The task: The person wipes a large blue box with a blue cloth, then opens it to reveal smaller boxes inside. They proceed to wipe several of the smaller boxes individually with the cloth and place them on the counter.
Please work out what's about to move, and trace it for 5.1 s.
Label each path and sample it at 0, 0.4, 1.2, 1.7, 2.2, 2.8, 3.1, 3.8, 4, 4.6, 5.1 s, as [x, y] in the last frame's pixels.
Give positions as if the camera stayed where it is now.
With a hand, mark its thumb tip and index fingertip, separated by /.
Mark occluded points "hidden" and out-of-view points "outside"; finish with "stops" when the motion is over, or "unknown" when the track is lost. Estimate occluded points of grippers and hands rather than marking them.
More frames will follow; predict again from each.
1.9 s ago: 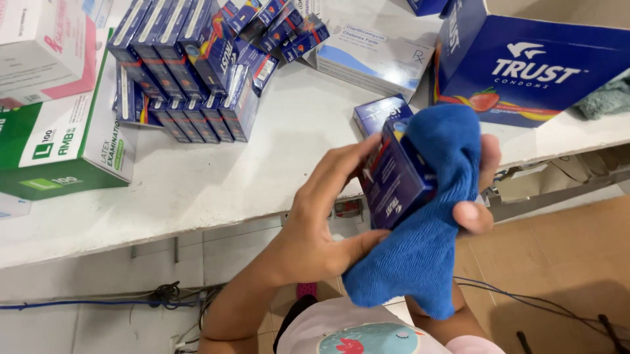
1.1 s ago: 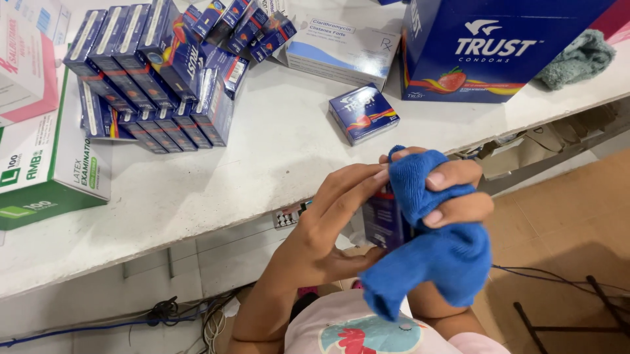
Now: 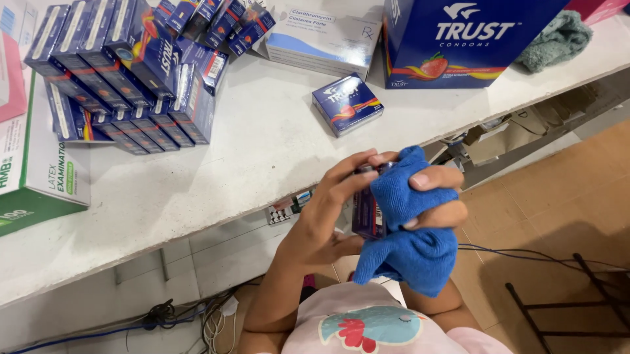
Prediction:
blue cloth: [413, 224] [448, 204] [381, 228] [394, 223] [423, 221] [342, 249] [365, 223] [382, 229] [414, 224] [419, 232] [402, 227]
small blue Trust condom box: [369, 205] [375, 234] [362, 185] [350, 196] [359, 194] [338, 175] [329, 207] [330, 217] [355, 218] [365, 203] [361, 207]
left hand: [385, 247]/[374, 179] [389, 269]/[383, 216] [349, 213]/[351, 164] [361, 200]/[343, 186] [344, 197]/[345, 200] [315, 222]/[306, 190] [335, 231]/[315, 227] [349, 221]/[337, 186] [363, 223]/[359, 196] [386, 247]/[372, 242] [367, 230]/[334, 210]
right hand: [370, 252]/[412, 225] [446, 181]/[482, 174] [368, 243]/[372, 226] [403, 227]/[398, 204] [389, 191]/[406, 177] [330, 263]/[326, 247] [353, 246]/[350, 213] [371, 234]/[388, 215] [398, 200]/[425, 177] [391, 209]/[426, 183] [389, 197]/[403, 172]

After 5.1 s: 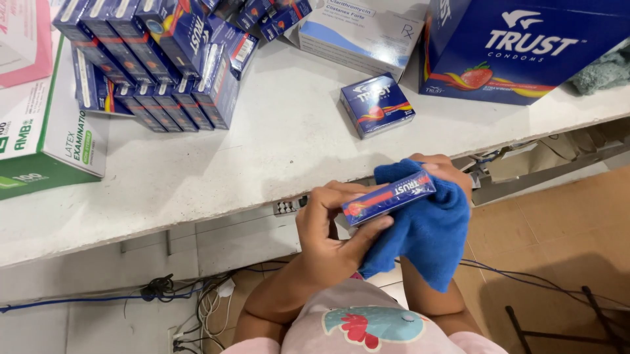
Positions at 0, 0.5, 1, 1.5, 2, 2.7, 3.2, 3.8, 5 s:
blue cloth: [428, 224] [456, 130] [420, 130] [472, 139] [249, 134] [264, 138] [358, 147] [266, 170] [305, 184]
small blue Trust condom box: [389, 198] [369, 78] [370, 92] [397, 86] stops
small blue Trust condom box: [217, 88] [217, 88] [217, 88] [217, 88] [227, 78] [241, 63] [261, 104] hidden [281, 166]
small blue Trust condom box: [177, 33] [177, 33] [177, 33] [177, 33] [177, 33] [218, 25] [272, 54] stops
left hand: [391, 222]/[359, 197] [374, 84]/[345, 36] [386, 115]/[358, 65] [278, 86]/[243, 50] [180, 73]/[87, 22] [231, 73]/[207, 34] [277, 131]/[261, 103] [269, 187]/[230, 107] [282, 176]/[285, 148]
right hand: [418, 191]/[437, 166] [453, 100]/[461, 70] [418, 121]/[431, 90] [506, 113]/[516, 104] [235, 126]/[222, 82] [254, 126]/[243, 92] [312, 111]/[333, 94] [260, 179]/[239, 143] [283, 182]/[282, 161]

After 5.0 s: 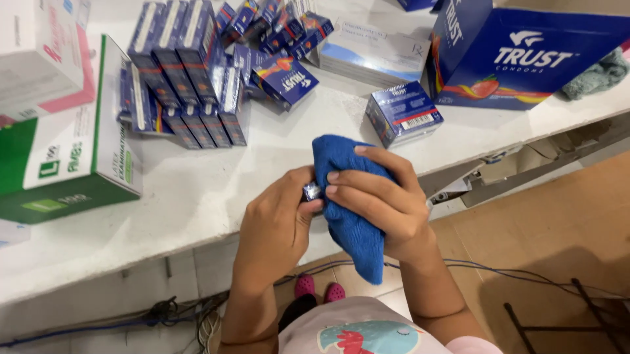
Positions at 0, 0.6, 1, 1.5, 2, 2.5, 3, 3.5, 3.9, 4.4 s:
blue cloth: [352, 208] [425, 305] [534, 303] [424, 331] [445, 318] [451, 315] [427, 305] [447, 310] [432, 302] [475, 297]
small blue Trust condom box: [313, 191] [412, 232] [441, 274] [388, 263] [375, 263] [394, 264] [401, 244] [409, 267] [390, 244] [401, 255]
left hand: [326, 201]/[321, 173] [401, 282]/[394, 252] [431, 311]/[430, 273] [403, 291]/[390, 243] [378, 290]/[355, 241] [417, 317]/[412, 232] [415, 308]/[422, 240] [413, 300]/[411, 268] [392, 274]/[372, 235] [415, 295]/[381, 245]
right hand: [334, 208]/[326, 188] [398, 296]/[413, 296] [462, 285]/[507, 292] outside/[444, 337] [415, 294]/[432, 287] [429, 283]/[457, 275] [433, 277]/[441, 249] [456, 289]/[458, 271] [386, 258]/[456, 272] [491, 291]/[490, 263]

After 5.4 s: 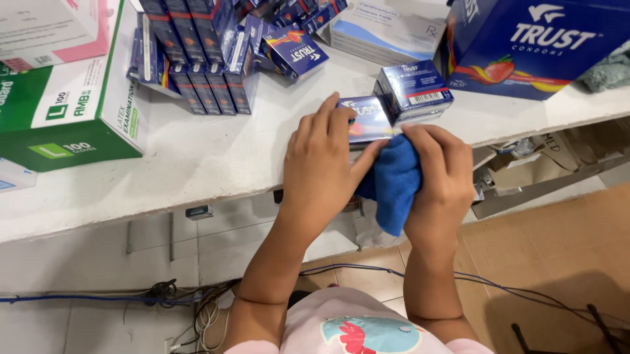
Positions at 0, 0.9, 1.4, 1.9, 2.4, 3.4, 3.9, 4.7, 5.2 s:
blue cloth: [394, 181] [307, 75] [304, 78] [485, 172] [500, 316] [482, 306] [539, 320] [477, 331] [449, 332]
small blue Trust condom box: [295, 53] [288, 37] [291, 35] [414, 119] [446, 257] [446, 272] [451, 286] [429, 262] [402, 243]
left hand: [379, 143]/[348, 117] [282, 71]/[274, 44] [281, 61]/[277, 37] [408, 178]/[390, 85] [447, 307]/[463, 269] [444, 338]/[452, 249] [457, 317]/[463, 282] [430, 284]/[407, 205] [394, 282]/[400, 222]
right hand: [395, 156]/[406, 124] [309, 51]/outside [304, 53]/[302, 13] [489, 154]/[559, 138] [447, 298]/[531, 288] [446, 291]/[505, 247] [531, 287]/[559, 271] [459, 335]/[498, 307] [433, 282]/[468, 260]

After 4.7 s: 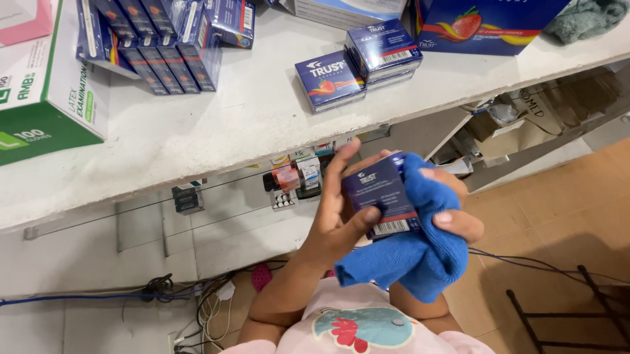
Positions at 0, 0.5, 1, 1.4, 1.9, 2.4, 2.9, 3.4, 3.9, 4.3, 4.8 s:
blue cloth: [418, 246] [387, 244] [416, 231] [409, 246] [455, 220] [415, 263] [444, 254] [400, 260] [406, 268] [416, 253] [450, 240]
small blue Trust condom box: [381, 197] [357, 184] [382, 206] [384, 216] [375, 216] [373, 211] [384, 237] [397, 197] [389, 203] [392, 200] [391, 209]
left hand: [379, 214]/[357, 143] [343, 214]/[352, 162] [382, 233]/[381, 189] [390, 232]/[397, 195] [367, 230]/[374, 203] [371, 212]/[368, 175] [387, 239]/[391, 209] [376, 200]/[356, 176] [372, 204]/[356, 171] [389, 216]/[370, 152] [371, 192]/[388, 160]
right hand: [403, 252]/[437, 220] [372, 201]/[399, 172] [400, 211]/[426, 183] [362, 220]/[419, 197] [412, 215]/[461, 165] [417, 229]/[412, 193] [449, 244]/[436, 219] [386, 234]/[456, 257] [394, 243]/[435, 271] [396, 234]/[453, 238] [409, 231]/[433, 219]

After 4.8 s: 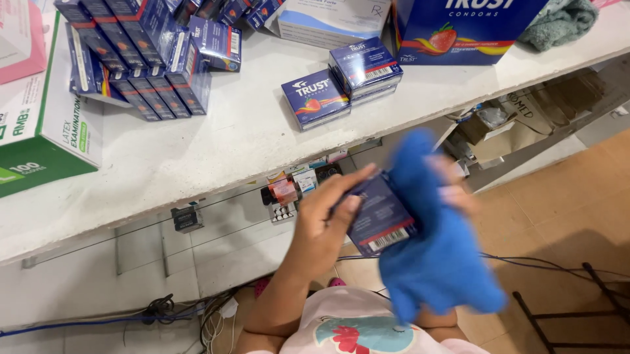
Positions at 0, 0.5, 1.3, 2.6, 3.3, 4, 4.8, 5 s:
blue cloth: [438, 241] [439, 222] [362, 98] [262, 86] [312, 121] [370, 158] [362, 225] [383, 213]
small blue Trust condom box: [378, 213] [379, 201] [321, 77] hidden [336, 79] stops
small blue Trust condom box: hidden hidden hidden [164, 37] [176, 40] [324, 149] [354, 166] [347, 173]
left hand: [357, 198]/[373, 165] [390, 246]/[365, 154] [303, 114]/[303, 38] [204, 75]/[204, 42] [188, 109]/[171, 47] [340, 156]/[334, 106] [360, 187]/[377, 138] [356, 184]/[358, 150]
right hand: [398, 234]/[421, 221] [378, 205]/[399, 186] [316, 78]/[332, 70] [232, 46]/[246, 43] [306, 101]/[334, 89] [340, 162]/[370, 141] [366, 210]/[358, 200] [375, 218]/[384, 201]

